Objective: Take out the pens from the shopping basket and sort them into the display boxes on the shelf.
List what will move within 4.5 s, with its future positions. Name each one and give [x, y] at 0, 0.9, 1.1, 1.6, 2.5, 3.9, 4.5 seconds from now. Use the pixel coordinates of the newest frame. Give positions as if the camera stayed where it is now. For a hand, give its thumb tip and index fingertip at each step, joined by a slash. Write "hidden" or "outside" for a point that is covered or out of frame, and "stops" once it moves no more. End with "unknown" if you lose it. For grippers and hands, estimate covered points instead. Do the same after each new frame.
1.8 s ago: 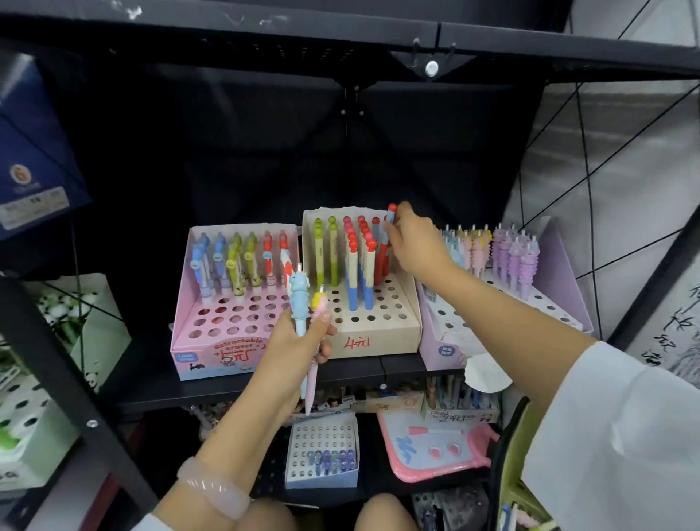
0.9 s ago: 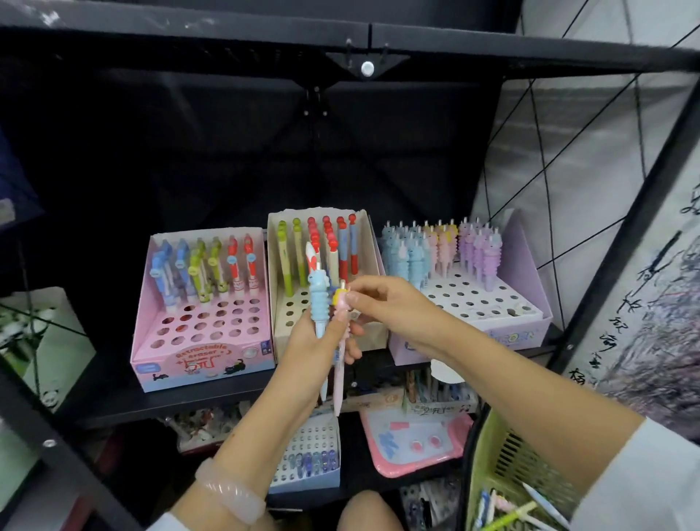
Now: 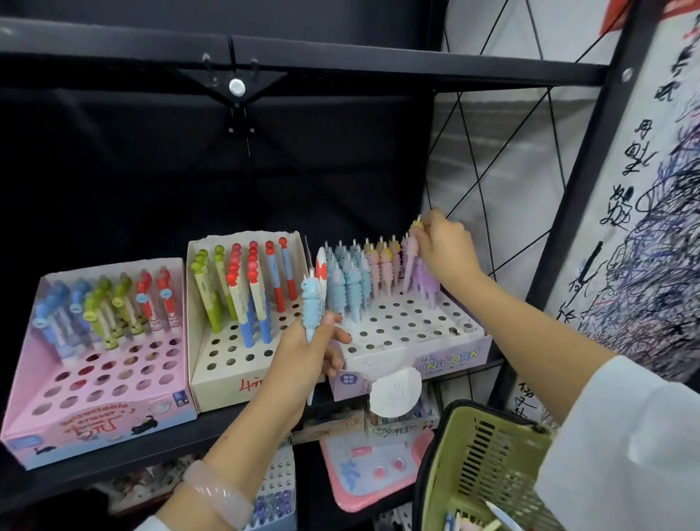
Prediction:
pink unicorn pen: [411, 256] [399, 268] hidden hidden hidden hidden hidden
white and red pen with blue top: [322, 279] [320, 283] [324, 286] [298, 304] [189, 360] hidden hidden
light blue unicorn pen: [311, 325] [309, 327] [311, 331] [234, 333] [127, 351] outside [239, 309]
left hand: [329, 311]/[343, 318] [327, 314]/[341, 321] [330, 317]/[344, 321] [245, 304]/[273, 298] [160, 320]/[164, 313] outside [205, 327]/[223, 319]
right hand: [415, 222]/[427, 225] [392, 244]/[392, 240] [329, 270]/[320, 274] [314, 281]/[308, 290] [164, 347]/[153, 342] [55, 306]/[71, 276] [239, 267]/[229, 275]

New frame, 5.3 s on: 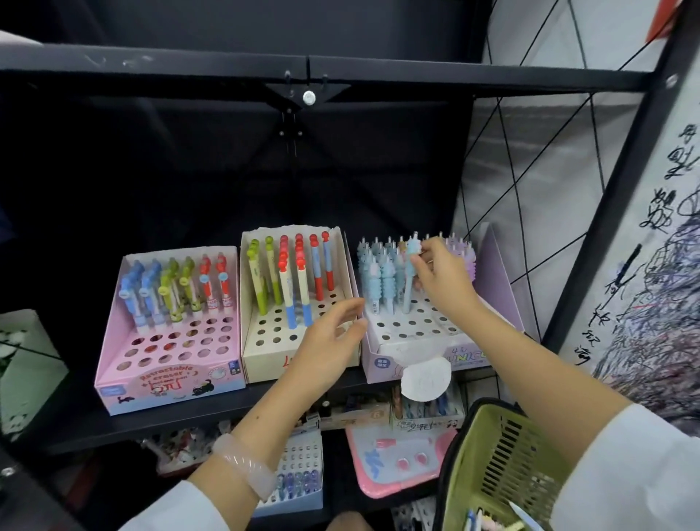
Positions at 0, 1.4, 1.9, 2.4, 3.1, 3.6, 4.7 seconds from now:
bunch of green, red and blue pens: hidden hidden outside [577, 513] [541, 485] [502, 516] [459, 456]
light blue unicorn pen: hidden hidden hidden [588, 496] [551, 469] [610, 450] [468, 443]
white and blue pen with coral top: hidden hidden hidden hidden [519, 498] [499, 510] [441, 446]
left hand: [364, 319]/[372, 295] [534, 527]/[537, 508] [529, 526]/[536, 509] outside/[546, 507] [536, 509]/[537, 501] [517, 524]/[521, 517] [476, 426]/[484, 407]
right hand: [410, 253]/[413, 256] outside outside [556, 508]/[557, 508] [532, 446]/[529, 436] [590, 425]/[595, 434] [481, 427]/[473, 382]

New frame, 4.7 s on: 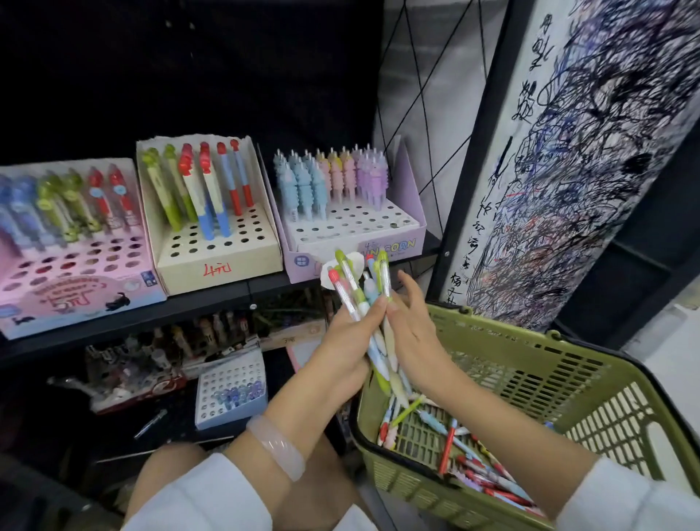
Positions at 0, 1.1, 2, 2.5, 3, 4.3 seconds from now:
bunch of green, red and blue pens: [370, 323] [26, 290] [22, 286] [135, 265] [143, 253] [209, 243]
red and blue ball-top pen: hidden [59, 262] [62, 256] [254, 146] [247, 175] [247, 177]
light blue unicorn pen: [377, 312] [55, 285] [55, 280] [157, 261] [164, 252] [249, 220]
white and blue pen with coral top: [357, 320] outside outside [115, 256] [122, 250] [201, 241]
left hand: [383, 298]/[391, 285] [68, 257]/[65, 246] [62, 254]/[50, 234] [153, 233]/[157, 230] [160, 231]/[162, 226] [237, 224]/[232, 226]
right hand: [386, 295]/[380, 262] [78, 134]/[93, 125] [31, 224]/[42, 247] [253, 122]/[254, 138] [243, 165]/[252, 170] [247, 175]/[231, 169]

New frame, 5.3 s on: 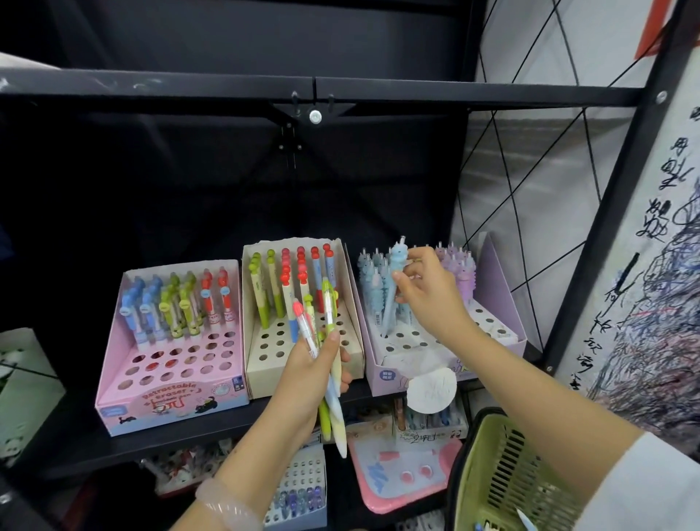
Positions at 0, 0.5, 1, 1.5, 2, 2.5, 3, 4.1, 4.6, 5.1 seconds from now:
bunch of green, red and blue pens: [326, 367] [324, 365] [308, 372] [227, 378] [122, 393] [113, 404] [171, 397] [195, 385] [198, 385] hidden
green and white clip pen: [331, 328] [332, 329] [317, 333] [254, 327] [181, 300] [163, 314] [177, 306] stops
green ball-top pen: [318, 367] [318, 367] [304, 366] [238, 366] [140, 383] [140, 387] [217, 300] [285, 278] [279, 290] [279, 288]
green and white clip pen: hidden hidden hidden hidden hidden hidden [182, 429] [208, 411] [212, 408] [243, 350]
white and blue pen with coral top: [316, 356] [313, 360] [294, 362] [215, 362] [107, 382] [96, 394] [164, 390] [188, 377] [190, 375] [211, 371]
left hand: [335, 329]/[343, 341] [335, 332]/[344, 341] [317, 331]/[327, 337] [241, 327]/[259, 336] [132, 348]/[142, 347] [122, 353]/[136, 351] [193, 354]/[200, 364] [210, 343]/[220, 352] [212, 339]/[222, 348] [221, 326]/[239, 322]
right hand: [395, 267]/[402, 253] [384, 288]/[389, 283] [344, 279]/[341, 274] [260, 273]/[255, 272] [183, 266]/[190, 263] [153, 310]/[174, 290] [203, 254]/[199, 272] [269, 250]/[279, 248] [267, 250]/[263, 250] [235, 321]/[234, 323]

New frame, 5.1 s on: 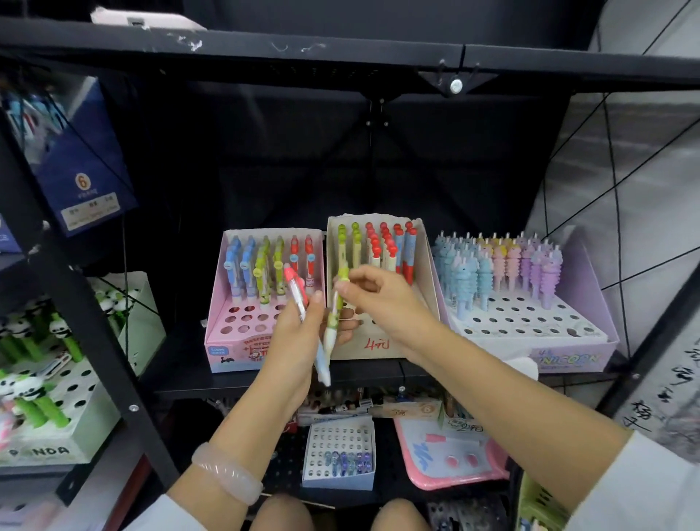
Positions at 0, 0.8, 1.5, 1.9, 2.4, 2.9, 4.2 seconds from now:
green and white clip pen: [335, 312] [277, 279] [279, 278] [280, 277] [280, 277] [280, 277] hidden
white and blue pen with coral top: [308, 326] [238, 327] [271, 288] [297, 266] [296, 277] [316, 284] hidden
left hand: [319, 287]/[333, 285] [239, 301]/[253, 300] [251, 289]/[266, 282] [251, 309]/[250, 280] [270, 315]/[270, 283] [516, 430]/[518, 398] outside
right hand: [333, 284]/[331, 285] [263, 269]/[277, 269] [276, 245]/[270, 248] [293, 241]/[301, 237] [303, 273]/[308, 278] [547, 452]/[533, 442] outside

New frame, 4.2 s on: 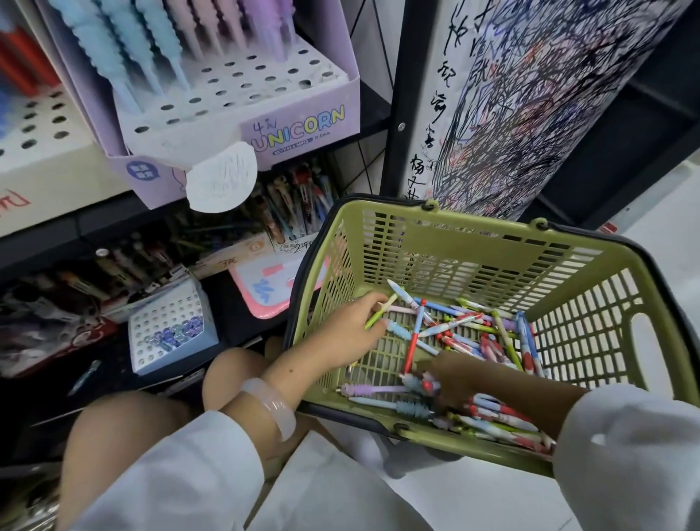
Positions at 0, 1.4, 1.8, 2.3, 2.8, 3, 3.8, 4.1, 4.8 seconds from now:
bunch of purple and blue pens: [427, 385] [286, 259] [133, 255] outside outside outside outside outside [9, 159]
red and white clip pen: hidden [338, 288] [181, 248] outside outside outside outside stops
light blue unicorn pen: hidden hidden hidden hidden outside outside outside outside [125, 38]
red and blue ball-top pen: hidden [305, 227] [149, 229] outside outside outside outside outside [35, 126]
left hand: [389, 315]/[392, 294] [321, 249]/[331, 236] [179, 239]/[193, 237] outside outside outside outside outside [43, 135]/[67, 146]
right hand: [432, 396]/[420, 378] [315, 222]/[311, 244] [161, 146]/[127, 164] outside outside outside outside outside [111, 8]/outside

